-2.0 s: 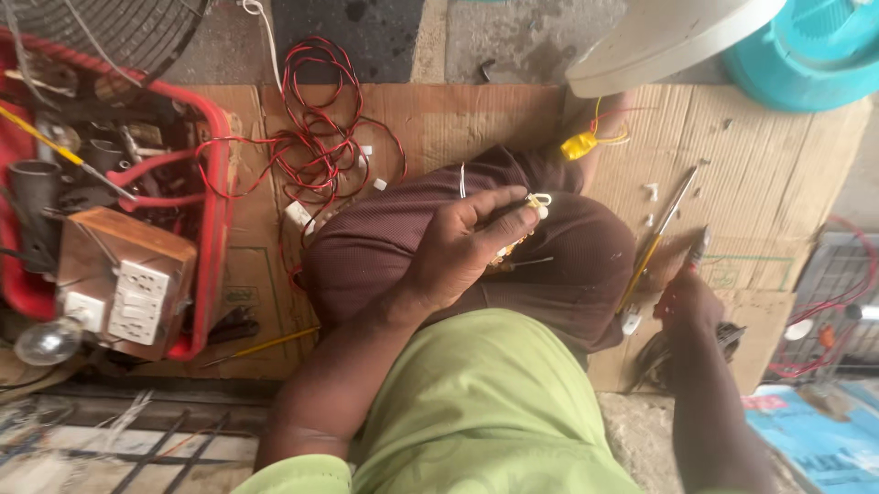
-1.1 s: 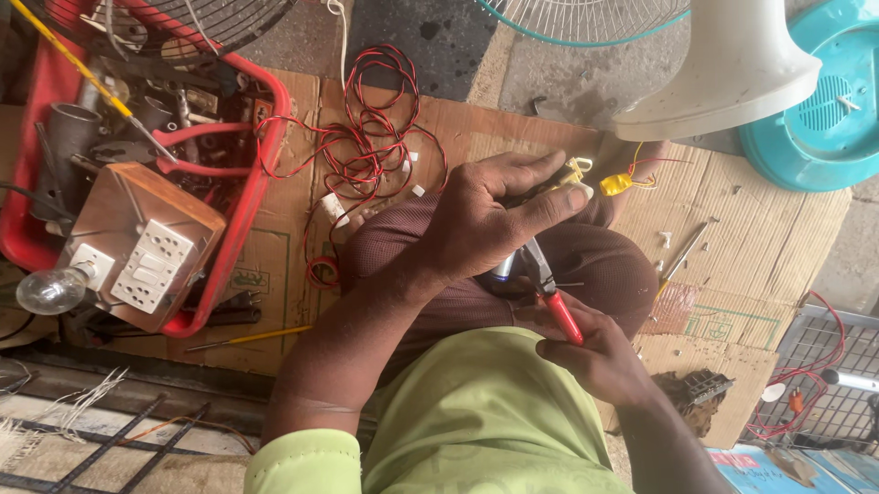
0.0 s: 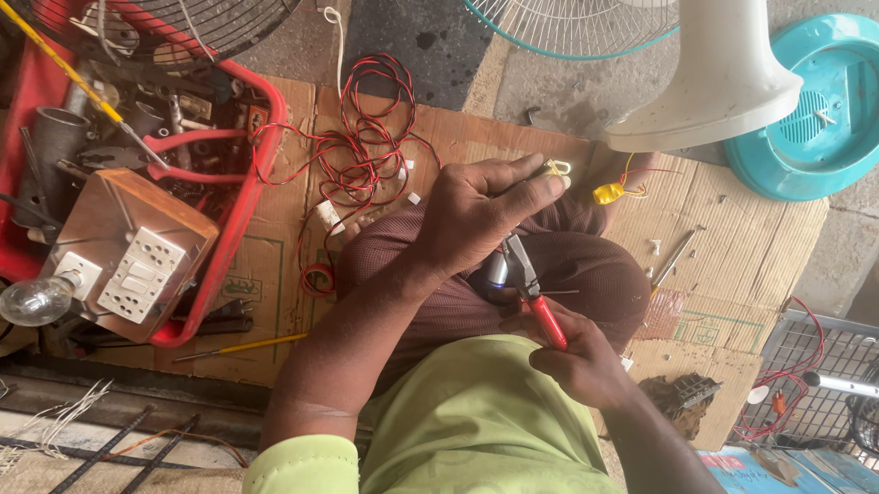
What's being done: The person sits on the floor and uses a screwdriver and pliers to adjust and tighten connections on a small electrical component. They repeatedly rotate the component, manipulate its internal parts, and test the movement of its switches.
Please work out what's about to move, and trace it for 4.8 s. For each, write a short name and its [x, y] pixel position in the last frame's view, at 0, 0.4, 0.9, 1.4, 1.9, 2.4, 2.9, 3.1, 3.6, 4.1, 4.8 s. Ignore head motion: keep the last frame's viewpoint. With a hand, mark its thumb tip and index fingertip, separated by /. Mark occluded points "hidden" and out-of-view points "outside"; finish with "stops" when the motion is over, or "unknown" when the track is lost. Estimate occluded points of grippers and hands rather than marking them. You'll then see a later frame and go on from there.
push-button switch assembly with four white buttons: [533, 184] [531, 181] [516, 189] [514, 198] [522, 181] [517, 179] [508, 177] [497, 184] [487, 181] [473, 158] [503, 179]
red-handled combination pliers: [534, 295] [531, 291] [529, 282] [535, 276] [531, 276] [528, 274] [517, 268] [532, 262] [521, 254] [580, 326] [583, 337]
left hand: [550, 189]/[552, 176] [544, 188]/[547, 175] [522, 159]/[533, 177] [526, 178]/[534, 192] [536, 187]/[535, 175] [528, 178]/[534, 167] [515, 172]/[520, 172] [506, 164]/[522, 168] [495, 165]/[508, 169] [444, 132]/[473, 138] [474, 142]/[510, 160]
right hand: [537, 367]/[507, 324] [539, 358]/[510, 325] [545, 356]/[511, 315] [546, 350]/[515, 314] [526, 328]/[519, 325] [540, 348]/[514, 316] [535, 338]/[506, 314] [542, 338]/[516, 305] [535, 332]/[512, 304] [598, 380]/[577, 349] [636, 349]/[632, 340]

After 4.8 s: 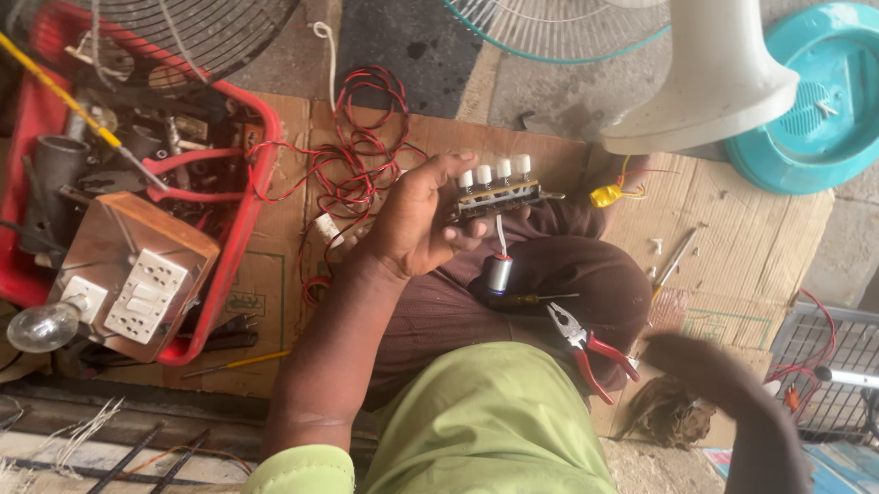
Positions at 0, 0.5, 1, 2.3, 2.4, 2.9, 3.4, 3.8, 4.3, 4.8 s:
push-button switch assembly with four white buttons: [499, 191] [536, 271] [542, 268] [534, 252] [538, 253] [532, 249] [533, 248] [540, 251] [541, 251] [561, 290]
left hand: [467, 155]/[505, 171] [531, 281]/[535, 251] [522, 290]/[522, 236] [524, 272]/[510, 213] [526, 276]/[509, 214] [534, 274]/[502, 206] [535, 277]/[506, 206] [533, 285]/[509, 212] [529, 278]/[514, 210] [551, 300]/[551, 239]
right hand: [642, 351]/[638, 342] [579, 284]/[559, 243] [569, 310]/[569, 254] [563, 306]/[578, 243] [564, 299]/[578, 241] [553, 302]/[577, 240] [553, 299]/[574, 239] [561, 288]/[576, 238] [565, 292]/[577, 242] [568, 303]/[554, 255]

